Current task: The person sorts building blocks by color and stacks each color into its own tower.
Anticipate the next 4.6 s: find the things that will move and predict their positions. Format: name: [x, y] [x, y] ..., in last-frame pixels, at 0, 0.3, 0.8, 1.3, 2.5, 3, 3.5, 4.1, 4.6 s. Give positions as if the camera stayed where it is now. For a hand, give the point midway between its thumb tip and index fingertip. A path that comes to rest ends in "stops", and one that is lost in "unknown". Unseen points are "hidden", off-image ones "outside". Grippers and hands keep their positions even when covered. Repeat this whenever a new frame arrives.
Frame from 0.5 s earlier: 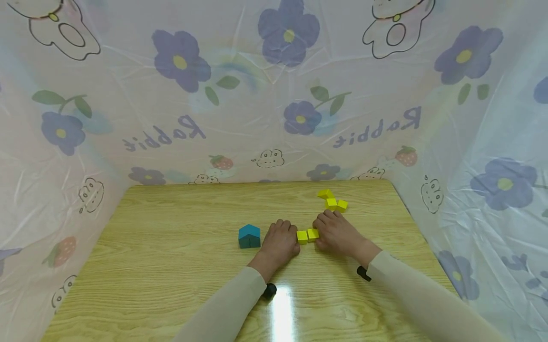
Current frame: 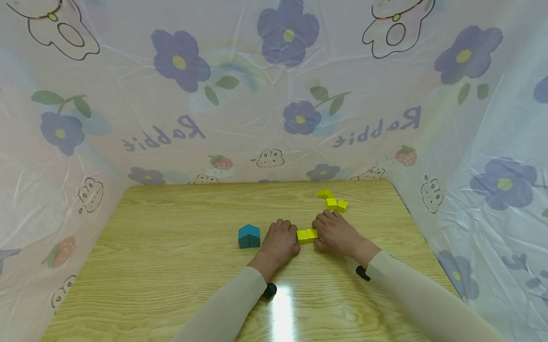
yellow cube: [331, 203] [331, 203] [331, 203] [331, 203] [331, 204] [327, 206] [321, 211] [306, 228] [304, 230]
right hand: [319, 235] [319, 235] [319, 235] [321, 225] [338, 206] [334, 208] [328, 213] [314, 228] [311, 232]

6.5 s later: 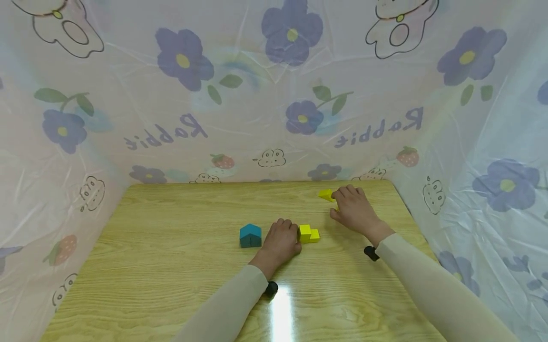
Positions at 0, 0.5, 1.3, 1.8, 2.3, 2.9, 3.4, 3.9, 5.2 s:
yellow cube: [343, 206] [343, 206] [341, 208] [334, 213] [329, 215] [319, 228] [316, 230] stops
right hand: [336, 204] [351, 203] [348, 208] [340, 214] [336, 217] [326, 228] stops

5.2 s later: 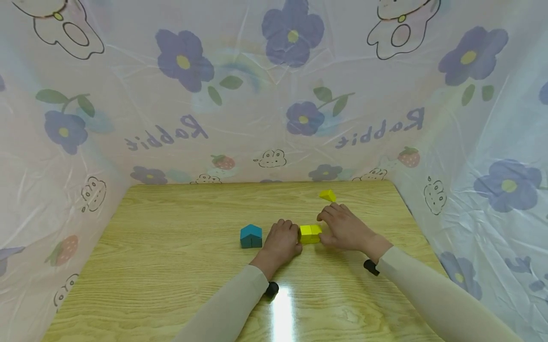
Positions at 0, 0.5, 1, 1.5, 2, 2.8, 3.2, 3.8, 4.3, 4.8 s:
yellow triangular block: [328, 195] [328, 195] [328, 195] [326, 195] [323, 196] [315, 203] [316, 205] [313, 222] [310, 226] [310, 227]
right hand: [323, 228] [335, 203] [340, 199] [336, 197] [333, 199] [326, 203] [326, 204] [321, 222] [318, 226] [318, 227]

